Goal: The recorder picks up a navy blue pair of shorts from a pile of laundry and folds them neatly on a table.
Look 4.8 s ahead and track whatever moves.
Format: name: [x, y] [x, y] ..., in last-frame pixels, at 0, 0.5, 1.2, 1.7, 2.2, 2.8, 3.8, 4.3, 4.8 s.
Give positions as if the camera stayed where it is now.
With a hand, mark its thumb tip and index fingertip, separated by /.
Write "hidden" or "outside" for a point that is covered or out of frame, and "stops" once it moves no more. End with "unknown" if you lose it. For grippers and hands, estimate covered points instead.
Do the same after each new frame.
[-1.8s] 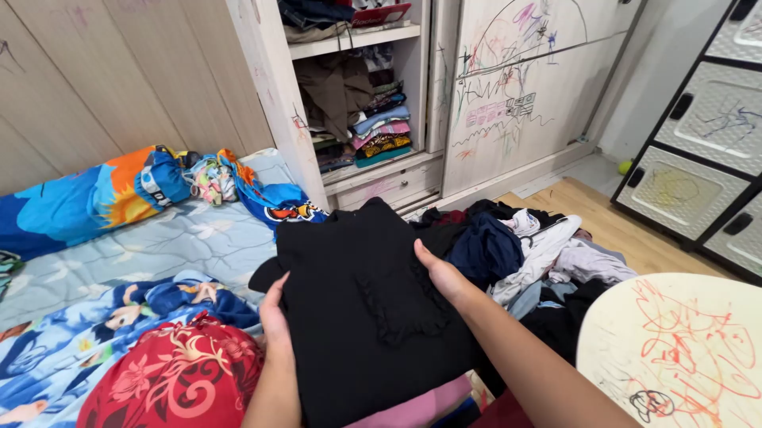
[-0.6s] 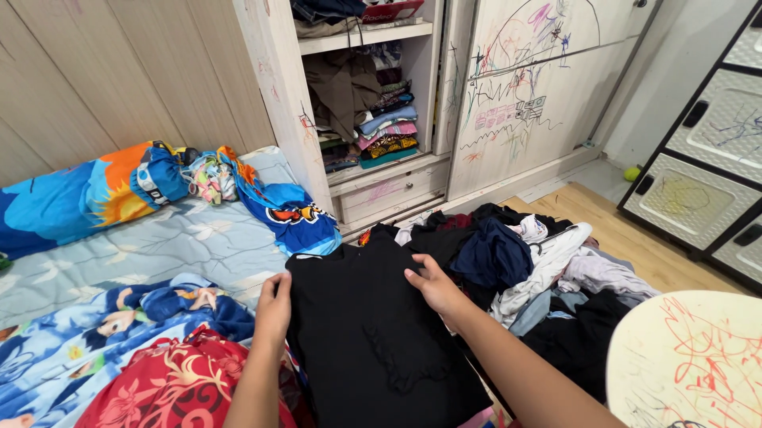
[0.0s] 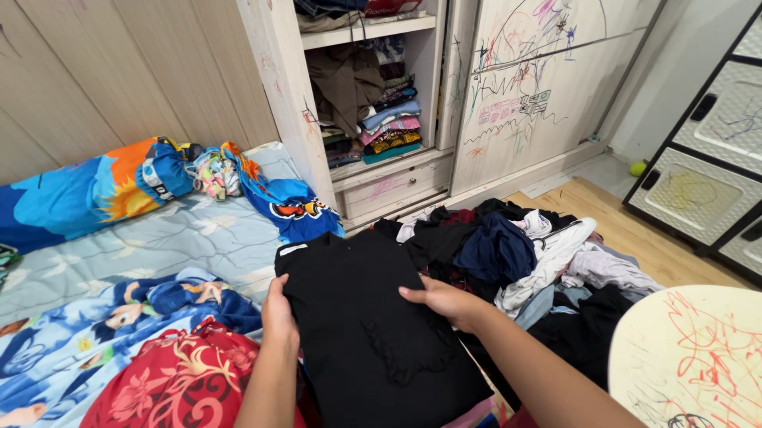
left hand: [283, 275]/[297, 272] [281, 284]/[295, 282] [290, 283]/[283, 281] [339, 281]/[326, 260] [334, 294]/[319, 278] [394, 210]/[384, 202] [525, 176]/[515, 169] [530, 198]/[521, 188] [542, 218]/[533, 211]
right hand: [400, 290]/[397, 279] [402, 296]/[401, 292] [412, 311]/[416, 298] [384, 301]/[380, 279] [390, 313]/[387, 289] [482, 211]/[472, 200] [645, 170]/[624, 171] [634, 185]/[617, 188] [627, 194]/[615, 197]

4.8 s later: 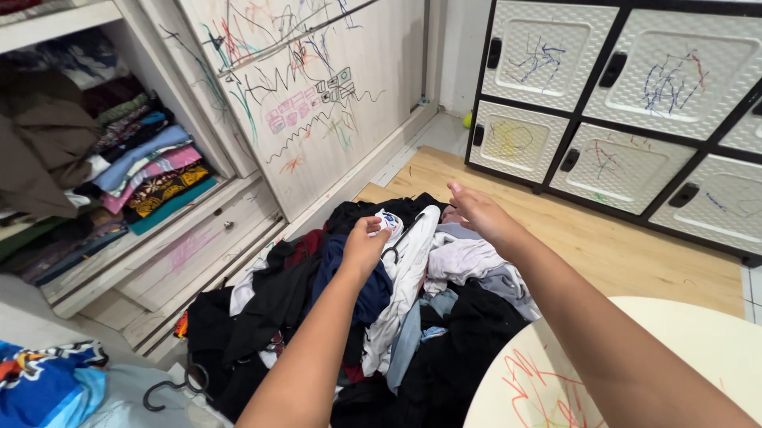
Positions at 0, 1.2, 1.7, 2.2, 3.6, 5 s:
navy blue shorts: [357, 283] [357, 283] [349, 274] [354, 281] outside hidden
left hand: [389, 230]/[379, 221] [379, 280]/[372, 271] [368, 280]/[362, 286] [357, 258]/[359, 261] outside outside
right hand: [457, 186]/[450, 184] [448, 206]/[446, 210] [445, 210]/[447, 208] [448, 210]/[443, 215] outside outside

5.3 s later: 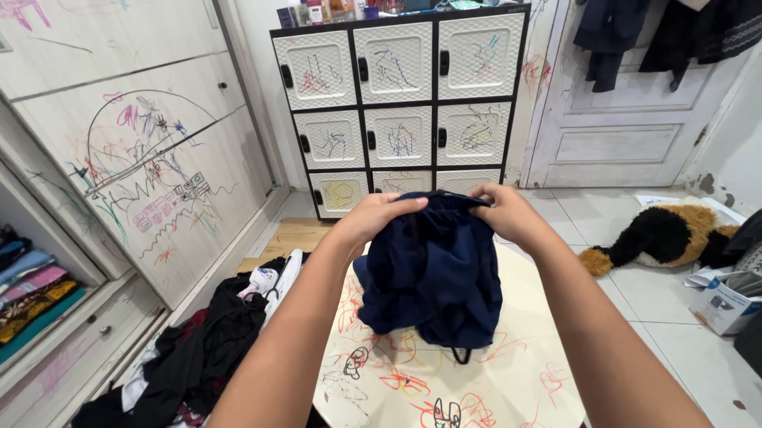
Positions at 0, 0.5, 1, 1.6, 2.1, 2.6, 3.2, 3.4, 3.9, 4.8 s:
navy blue shorts: [431, 271] [442, 282] [426, 274] [402, 247] [411, 259] [408, 266] [390, 272] [393, 265] [391, 267] [400, 257]
left hand: [424, 203]/[425, 213] [389, 213]/[367, 218] [384, 213]/[401, 213] [413, 200]/[415, 192] [414, 186]/[418, 190] [401, 183]/[401, 182] [398, 204]/[391, 182] [395, 199]/[391, 175] [421, 186]/[405, 192] [416, 190]/[416, 175]
right hand: [470, 210]/[467, 202] [446, 214]/[438, 213] [411, 227]/[397, 227] [422, 232]/[412, 200] [408, 213]/[402, 207] [402, 221]/[395, 217] [404, 224]/[394, 214] [405, 210]/[408, 198] [414, 209]/[406, 198] [420, 210]/[412, 194]

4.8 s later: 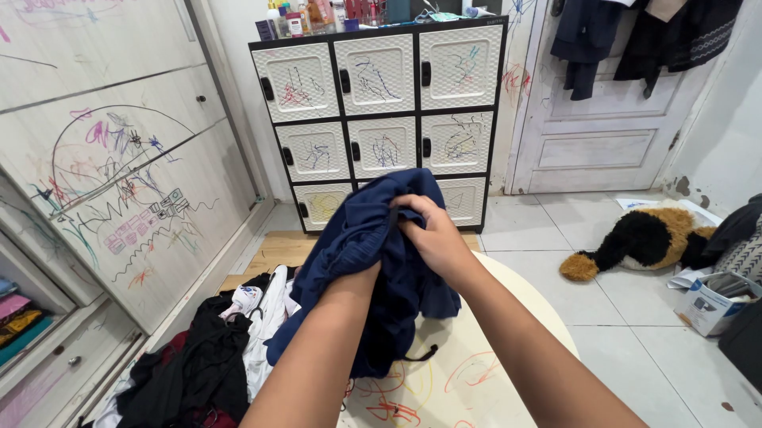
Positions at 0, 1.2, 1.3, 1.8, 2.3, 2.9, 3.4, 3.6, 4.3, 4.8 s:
navy blue shorts: [381, 273] [379, 280] [378, 277] [409, 265] [405, 231] [419, 263] [411, 264] [408, 265] [419, 273] [419, 266]
left hand: [395, 203]/[395, 186] [392, 227]/[399, 229] [391, 227]/[401, 229] [356, 194]/[375, 197] [309, 188]/[324, 192] [347, 225]/[343, 213] [423, 199]/[423, 187] [410, 168]/[411, 174] [416, 168]/[424, 170] [461, 173]/[459, 178]
right hand: [399, 223]/[390, 207] [401, 230]/[397, 220] [416, 222]/[414, 218] [495, 192]/[482, 201] [528, 166]/[516, 177] [476, 162]/[465, 169] [433, 162]/[425, 173] [423, 192]/[434, 165] [445, 173]/[457, 133] [411, 227]/[414, 202]

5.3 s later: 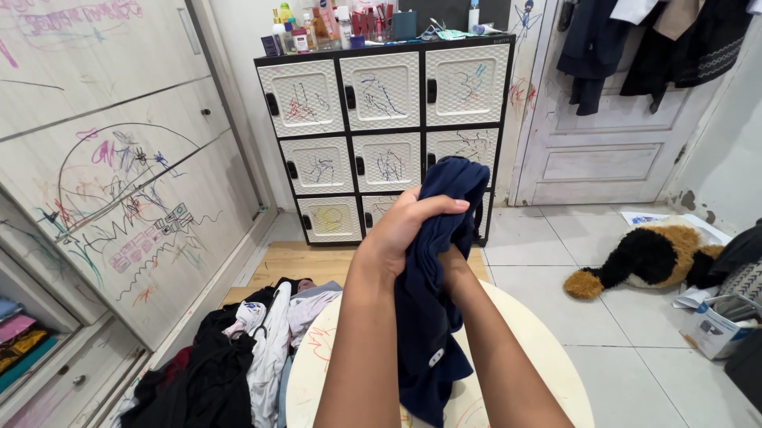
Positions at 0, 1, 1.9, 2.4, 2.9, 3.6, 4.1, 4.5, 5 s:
navy blue shorts: [429, 285] [441, 291] [423, 280] [451, 291] [431, 294] [421, 297] [442, 272] [441, 286] [423, 297]
left hand: [457, 203]/[461, 197] [428, 214]/[433, 210] [372, 195]/[382, 189] [461, 249]/[435, 206] [397, 207]/[409, 207] [371, 197]/[395, 193] [331, 203]/[334, 193] [404, 219]/[388, 197] [412, 226]/[399, 208]
right hand: [420, 245]/[419, 248] [450, 236]/[432, 243] [479, 206]/[473, 194] [470, 208]/[475, 165] [448, 232]/[458, 225] [432, 252]/[416, 249] [554, 207]/[536, 205] [498, 215]/[473, 215] [438, 249]/[443, 221]

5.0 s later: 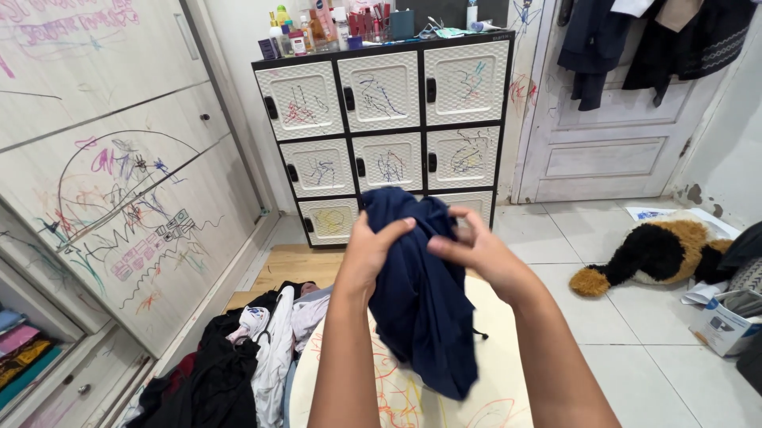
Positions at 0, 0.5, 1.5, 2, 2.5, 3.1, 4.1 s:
navy blue shorts: [423, 291] [425, 292] [436, 289] [428, 290] [441, 312] [422, 292] [421, 279]
left hand: [411, 221]/[397, 204] [368, 192]/[384, 196] [385, 286]/[374, 264] [424, 317]/[394, 282] [401, 243]/[413, 242] [388, 236]/[393, 219] [396, 245]/[377, 241]
right hand: [437, 243]/[441, 216] [478, 242]/[484, 240] [493, 205]/[505, 190] [464, 200]/[474, 185] [453, 245]/[466, 218] [436, 252]/[431, 251] [462, 230]/[475, 219]

